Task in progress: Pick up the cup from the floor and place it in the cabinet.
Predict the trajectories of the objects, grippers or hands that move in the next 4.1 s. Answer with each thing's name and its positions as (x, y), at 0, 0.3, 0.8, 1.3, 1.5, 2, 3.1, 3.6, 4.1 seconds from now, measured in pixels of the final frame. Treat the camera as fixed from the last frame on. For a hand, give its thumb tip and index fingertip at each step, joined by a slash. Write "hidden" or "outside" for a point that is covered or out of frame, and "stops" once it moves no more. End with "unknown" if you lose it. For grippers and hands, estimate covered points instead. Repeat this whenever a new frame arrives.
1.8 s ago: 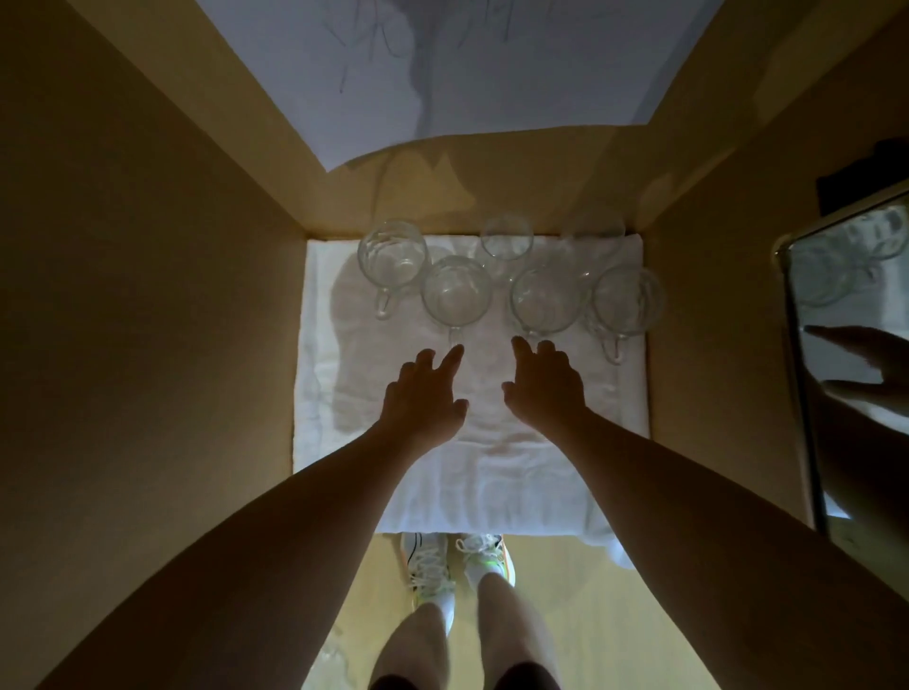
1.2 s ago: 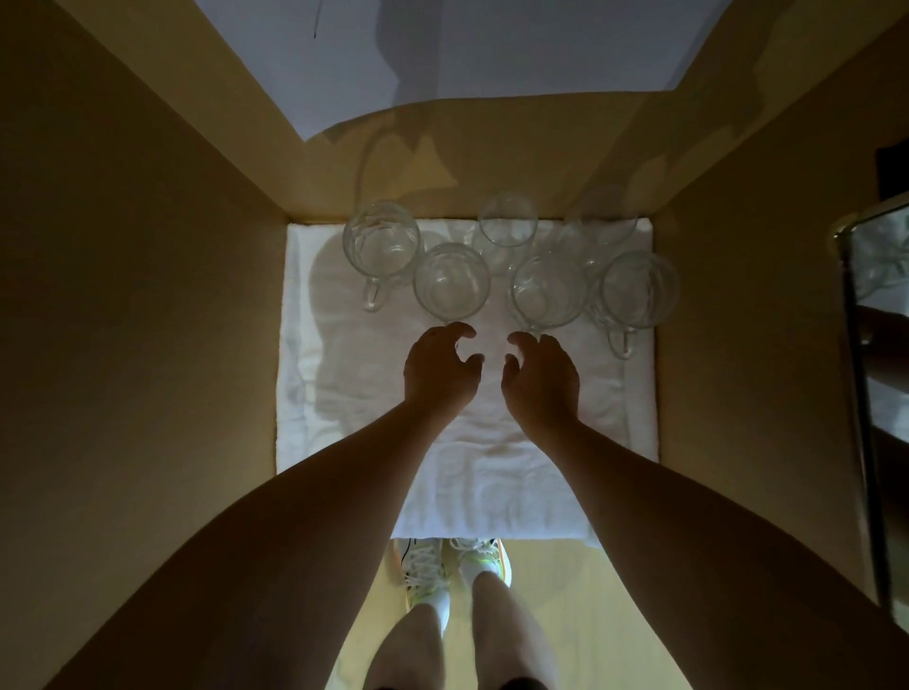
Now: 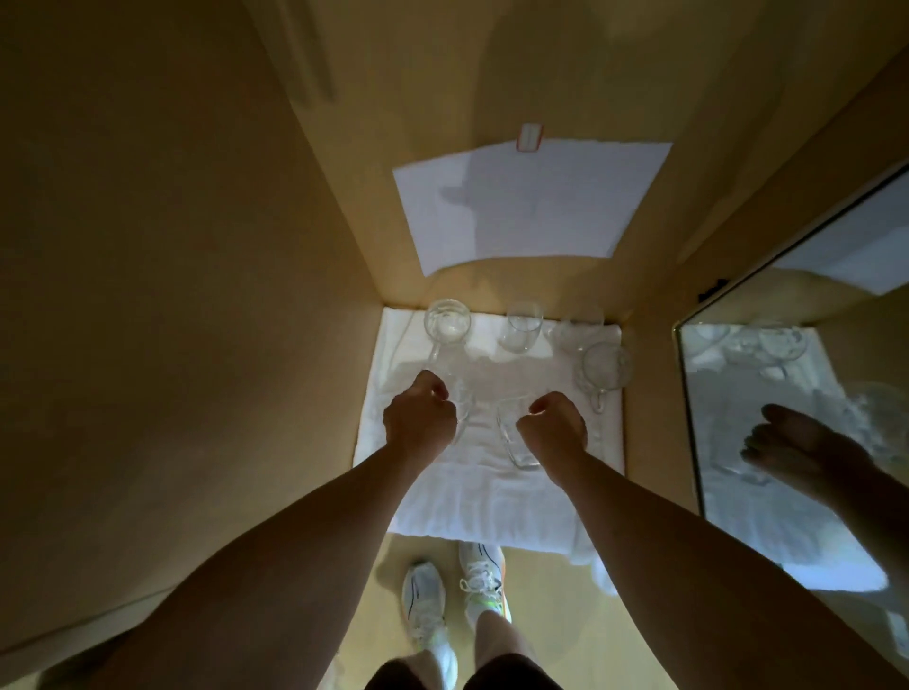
clear glass mug: (456, 410) (443, 366) (406, 380) outside hidden hidden hidden outside outside
clear glass mug: (523, 430) (530, 392) (587, 395) outside hidden hidden hidden outside outside
left hand: (433, 404)/(445, 396) (445, 356)/(431, 339) (321, 383)/(311, 336) unknown
right hand: (526, 426)/(529, 409) (541, 383)/(547, 357) (640, 426)/(655, 370) unknown

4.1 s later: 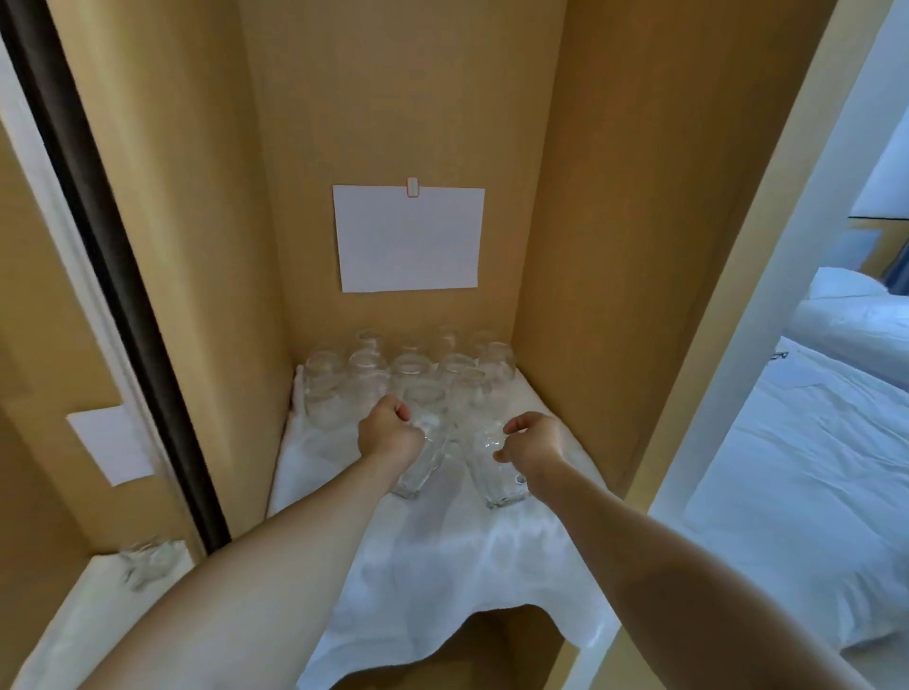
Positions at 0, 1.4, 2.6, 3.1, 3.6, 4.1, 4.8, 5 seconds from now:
clear glass mug: (425, 457) (440, 474) (443, 470) (445, 472) (450, 469) (458, 474) (393, 456) (351, 461)
clear glass mug: (496, 465) (506, 460) (533, 434) (509, 419) (513, 411) stops
left hand: (410, 439)/(406, 420) (455, 445)/(427, 427) (457, 448)/(427, 427) (455, 449)/(429, 429) (459, 448)/(430, 430) (477, 465)/(444, 436) (406, 451)/(373, 433) (377, 454)/(348, 422)
right hand: (514, 453)/(508, 436) (491, 454)/(505, 426) (516, 426)/(531, 407) (512, 417)/(499, 379) (503, 411)/(499, 396) (461, 416)/(451, 453) (428, 427)/(436, 449) (431, 458)/(449, 446)

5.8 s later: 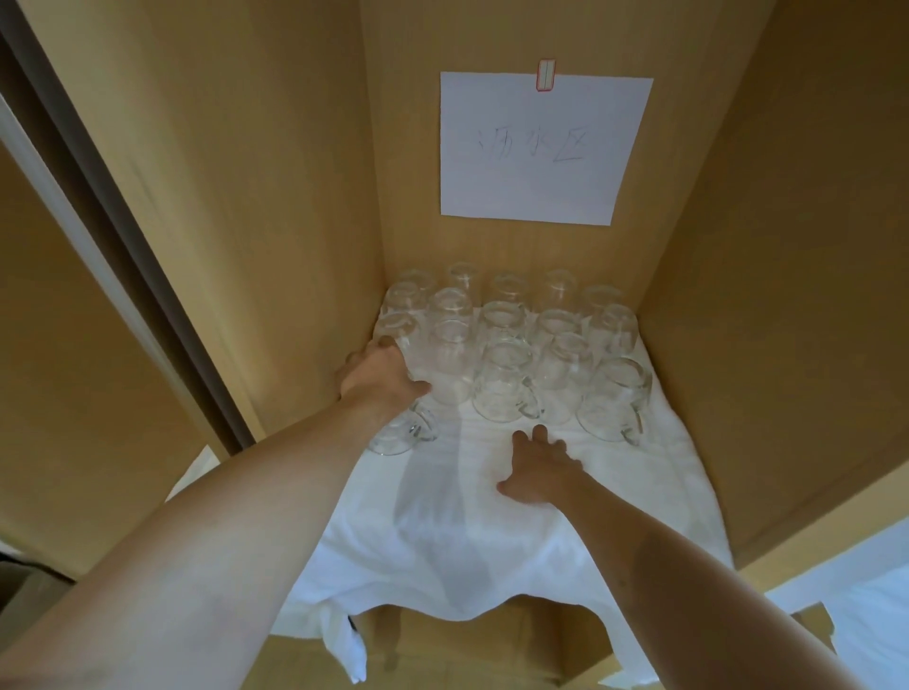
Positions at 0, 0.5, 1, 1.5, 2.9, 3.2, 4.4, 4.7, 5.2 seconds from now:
left hand: (432, 380)/(386, 354) (439, 407)/(414, 363) (431, 456)/(401, 398) (249, 587)/(225, 493) (7, 568)/(1, 516) (29, 526)/(26, 480) (215, 439)/(219, 411) (245, 451)/(246, 425) (278, 459)/(276, 438)
right hand: (498, 485)/(520, 444) (494, 463)/(511, 410) (470, 476)/(486, 406) (300, 587)/(335, 487) (66, 567)/(119, 504) (76, 540)/(127, 490) (238, 468)/(271, 444) (277, 480)/(306, 462) (329, 489)/(362, 482)

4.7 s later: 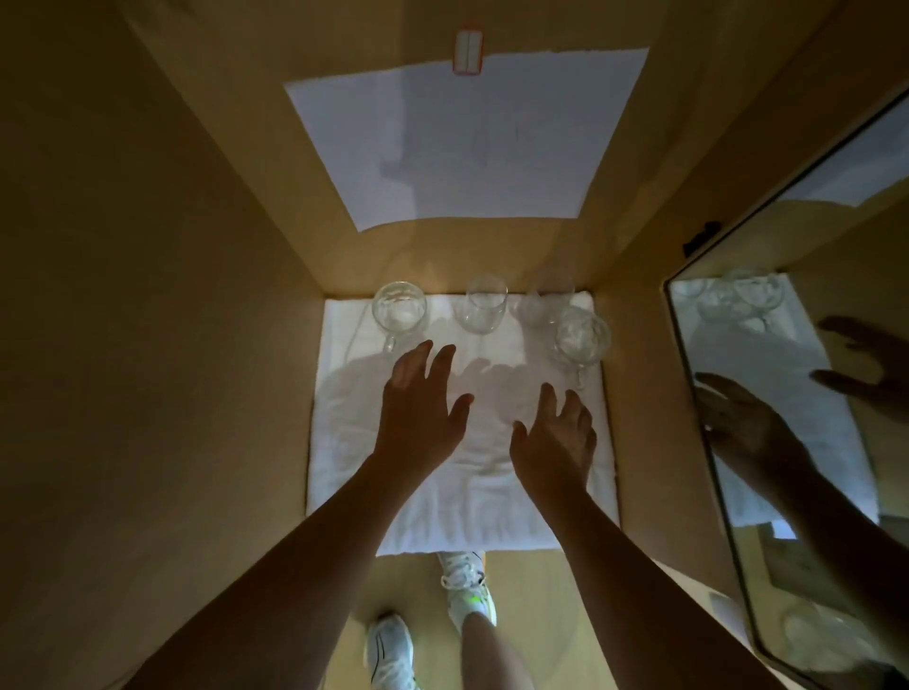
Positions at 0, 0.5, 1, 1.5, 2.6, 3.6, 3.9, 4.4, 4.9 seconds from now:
tall clear handleless glass: (483, 304) (483, 304) (483, 304) (481, 307) (415, 506) hidden hidden hidden hidden
dimpled clear glass mug: (579, 339) (579, 339) (579, 339) (571, 361) (688, 481) hidden hidden hidden hidden
left hand: (469, 397)/(444, 349) (476, 376)/(452, 339) (493, 340)/(453, 301) (501, 326)/(475, 295) outside/(334, 496) unknown
right hand: (518, 424)/(552, 387) (551, 400)/(600, 385) (551, 373)/(567, 383) (546, 385)/(547, 407) (634, 594)/(644, 598) unknown

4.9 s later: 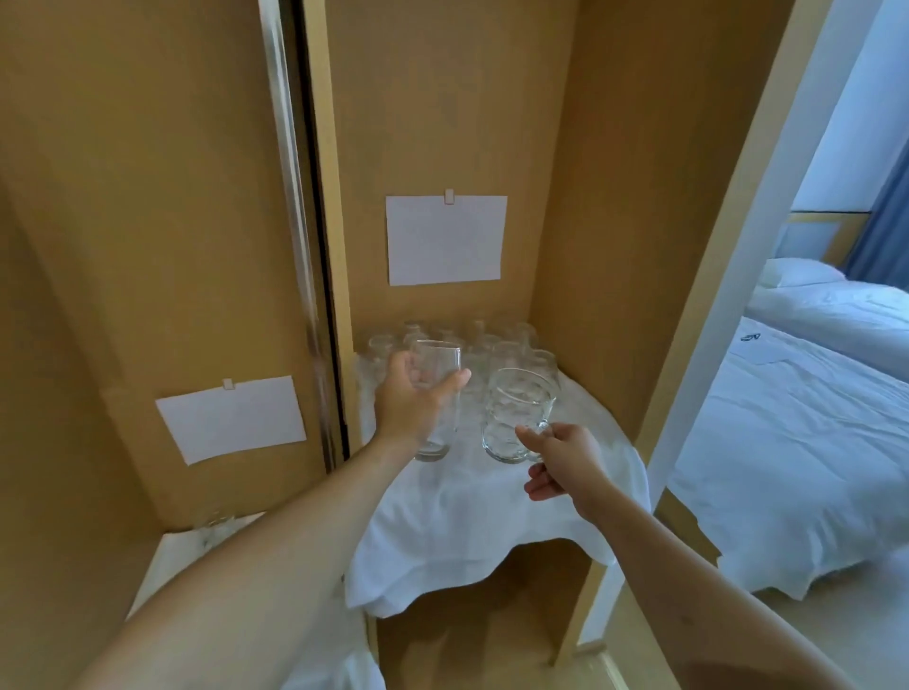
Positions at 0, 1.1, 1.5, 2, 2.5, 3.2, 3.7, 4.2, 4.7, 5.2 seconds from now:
tall clear handleless glass: (433, 398) (520, 399) (496, 410) (478, 416) (464, 388) (458, 379) (447, 395) stops
dimpled clear glass mug: (517, 415) (564, 398) (534, 413) (520, 408) stops
left hand: (467, 369)/(427, 356) (549, 364)/(498, 366) (527, 395)/(476, 383) (514, 421)/(460, 400) (497, 409)/(446, 388) (485, 392)/(458, 357) (468, 404)/(451, 365) (464, 399)/(448, 359) stops
right hand: (515, 427)/(526, 442) (575, 408)/(584, 417) (547, 422)/(554, 432) (529, 419)/(544, 413) (526, 428)/(528, 400) (526, 428)/(527, 399) (525, 430)/(527, 401) (526, 427)/(525, 397) (546, 410)/(524, 403) (537, 430)/(521, 405)

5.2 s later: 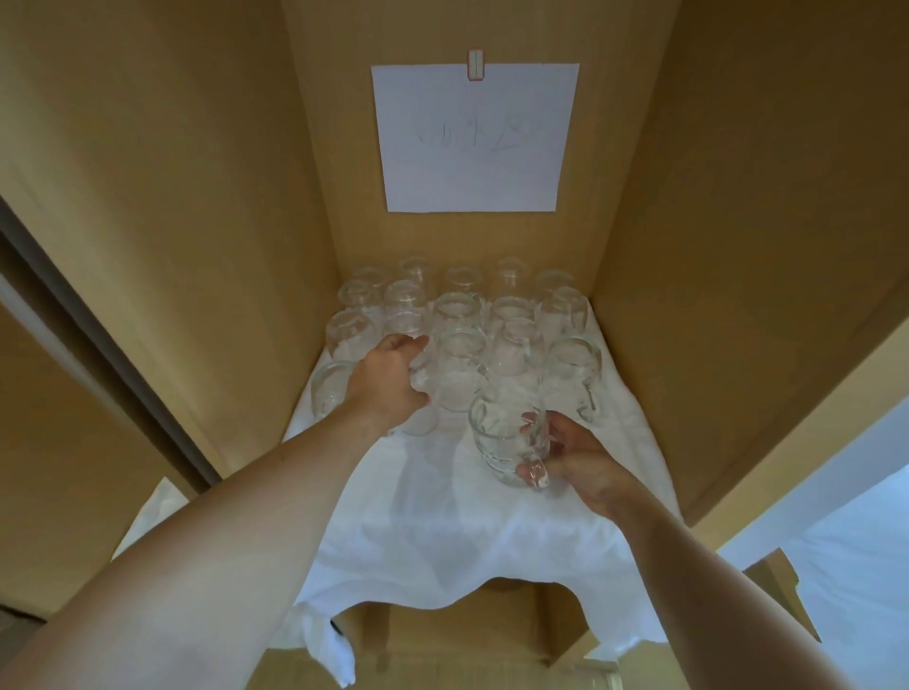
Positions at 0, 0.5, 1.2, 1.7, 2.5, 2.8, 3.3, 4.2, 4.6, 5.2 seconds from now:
dimpled clear glass mug: (508, 434) (499, 429) (485, 439) (484, 428) (473, 417) (476, 417) (489, 448) (489, 448) hidden hidden
left hand: (430, 397)/(422, 332) (429, 396)/(422, 331) (428, 396)/(423, 332) (428, 396)/(423, 332) (431, 397)/(426, 333) (436, 387)/(423, 309) (461, 376)/(426, 294) (183, 545)/(94, 408) outside outside
right hand: (516, 478)/(517, 422) (522, 440)/(478, 394) (489, 457)/(445, 416) (461, 441)/(492, 388) (456, 436)/(477, 357) (463, 416)/(484, 347) (483, 419)/(504, 326) (262, 551)/(275, 419) outside outside

